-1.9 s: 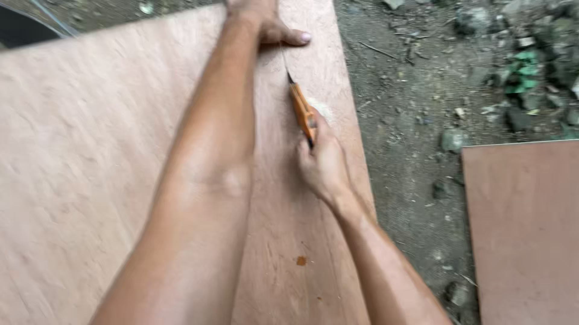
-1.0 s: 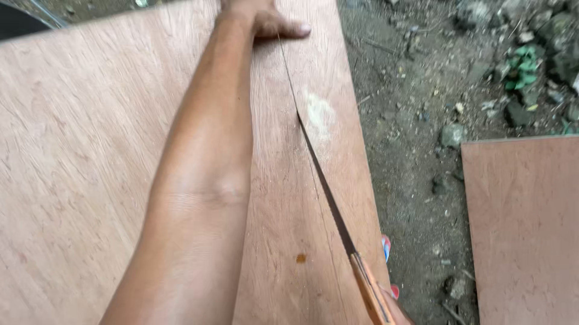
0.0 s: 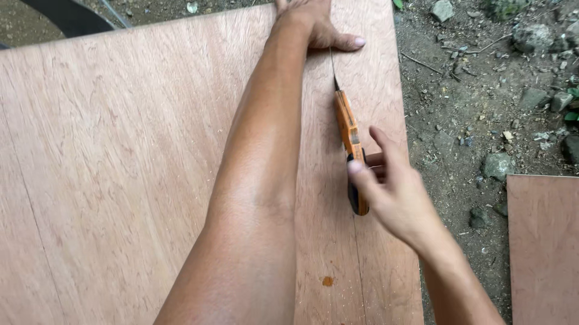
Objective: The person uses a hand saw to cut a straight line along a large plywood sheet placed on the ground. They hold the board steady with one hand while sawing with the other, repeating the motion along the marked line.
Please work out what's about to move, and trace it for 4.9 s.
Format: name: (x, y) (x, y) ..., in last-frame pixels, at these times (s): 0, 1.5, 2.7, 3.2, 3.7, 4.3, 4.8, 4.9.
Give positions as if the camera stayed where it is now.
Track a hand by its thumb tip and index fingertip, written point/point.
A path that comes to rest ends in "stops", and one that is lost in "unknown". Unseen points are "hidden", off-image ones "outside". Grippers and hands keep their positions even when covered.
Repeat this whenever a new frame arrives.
hand saw with orange and black handle: (346, 117) (335, 113) (342, 146) (396, 303) (374, 285) (339, 127) (371, 279) (386, 319)
left hand: (361, 49)/outside (355, 50)/(317, 8) (355, 47)/outside (361, 49)/(314, 30) (349, 50)/outside (350, 45)/outside (351, 39)/(311, 19) (348, 38)/(309, 31)
right hand: (359, 176)/(375, 143) (338, 171)/(355, 143) (348, 204)/(363, 174) (392, 307)/(410, 277) (380, 283)/(396, 254) (336, 175)/(355, 152) (381, 284)/(391, 254) (393, 302)/(404, 274)

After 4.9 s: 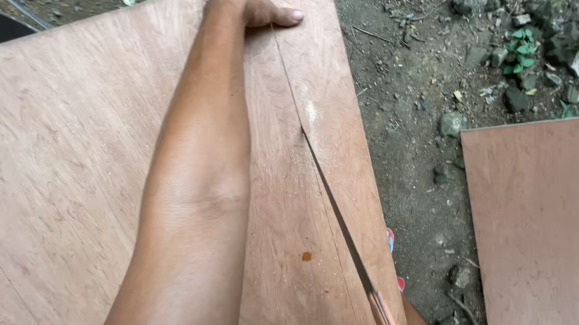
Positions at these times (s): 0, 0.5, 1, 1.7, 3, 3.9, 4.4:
hand saw with orange and black handle: (373, 293) (349, 257) (311, 155) (335, 221) (310, 109) stops
left hand: (300, 19)/(260, 14) (300, 17)/(259, 5) (304, 33)/outside (301, 22)/outside outside outside outside
right hand: (378, 276)/(385, 248) (368, 267)/(367, 255) (319, 190)/(316, 169) (353, 240)/(350, 224) (359, 137)/(371, 120) (371, 131)/(372, 115) (370, 130)/(374, 115)

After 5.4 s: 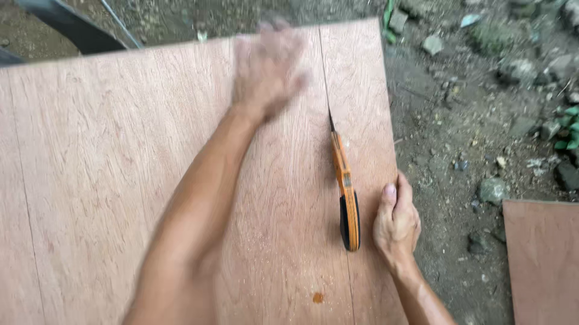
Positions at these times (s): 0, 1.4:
left hand: (310, 65)/(298, 24) (294, 46)/(282, 22)
right hand: (390, 186)/(401, 170) (349, 194)/(353, 171)

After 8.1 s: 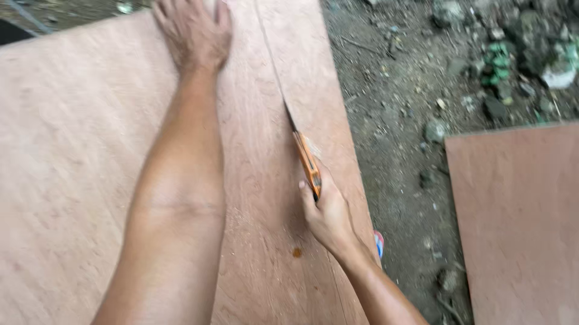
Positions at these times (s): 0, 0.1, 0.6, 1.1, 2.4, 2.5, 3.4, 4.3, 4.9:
hand saw with orange and black handle: (304, 153) (305, 150) (295, 143) (293, 132) (284, 116) (283, 118) (330, 240) (314, 163) (315, 183)
right hand: (304, 186)/(315, 158) (303, 193)/(319, 162) (301, 204)/(315, 165) (381, 313)/(366, 293) (334, 167)/(352, 145) (332, 167)/(350, 146) (329, 143)/(340, 138) (332, 131)/(346, 132) (331, 134)/(342, 137)

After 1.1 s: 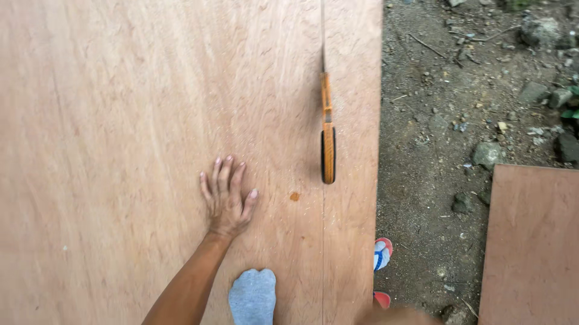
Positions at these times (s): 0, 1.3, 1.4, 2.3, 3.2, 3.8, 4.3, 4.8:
hand saw with orange and black handle: (327, 97) (322, 78) (320, 80) (330, 201) (336, 125) (332, 143) (337, 184) (327, 213)
left hand: (255, 193)/(241, 164) (340, 120)/(317, 96) (339, 125)/(319, 102) (344, 238)/(311, 203) (344, 164)/(318, 129) (343, 178)/(316, 141) (349, 219)/(318, 179) (344, 258)/(315, 214)
right hand: (357, 280)/(348, 260) (355, 138)/(381, 125) (354, 138)/(379, 126) (358, 115)/(373, 117) (365, 104)/(380, 113) (363, 106)/(375, 116) (359, 109)/(374, 117) (357, 110)/(373, 116)

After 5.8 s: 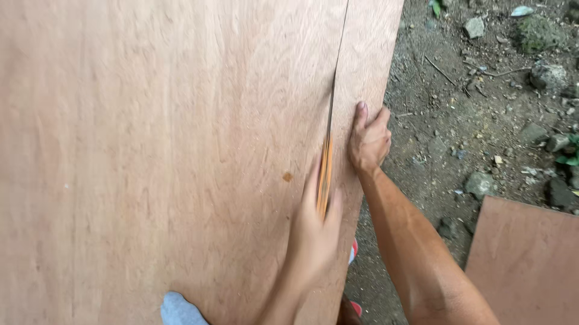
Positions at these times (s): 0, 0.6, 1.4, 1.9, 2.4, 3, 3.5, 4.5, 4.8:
hand saw with orange and black handle: (327, 161) (320, 179) (328, 169) (324, 193) (317, 170) (330, 95) (329, 94) (331, 197) (337, 95)
left hand: (335, 186)/(314, 153) (332, 205)/(312, 169) (336, 205)/(315, 164) (334, 227)/(311, 187) (335, 198)/(306, 159) (331, 128)/(321, 113) (334, 108)/(321, 90) (334, 229)/(317, 191) (343, 125)/(328, 98)

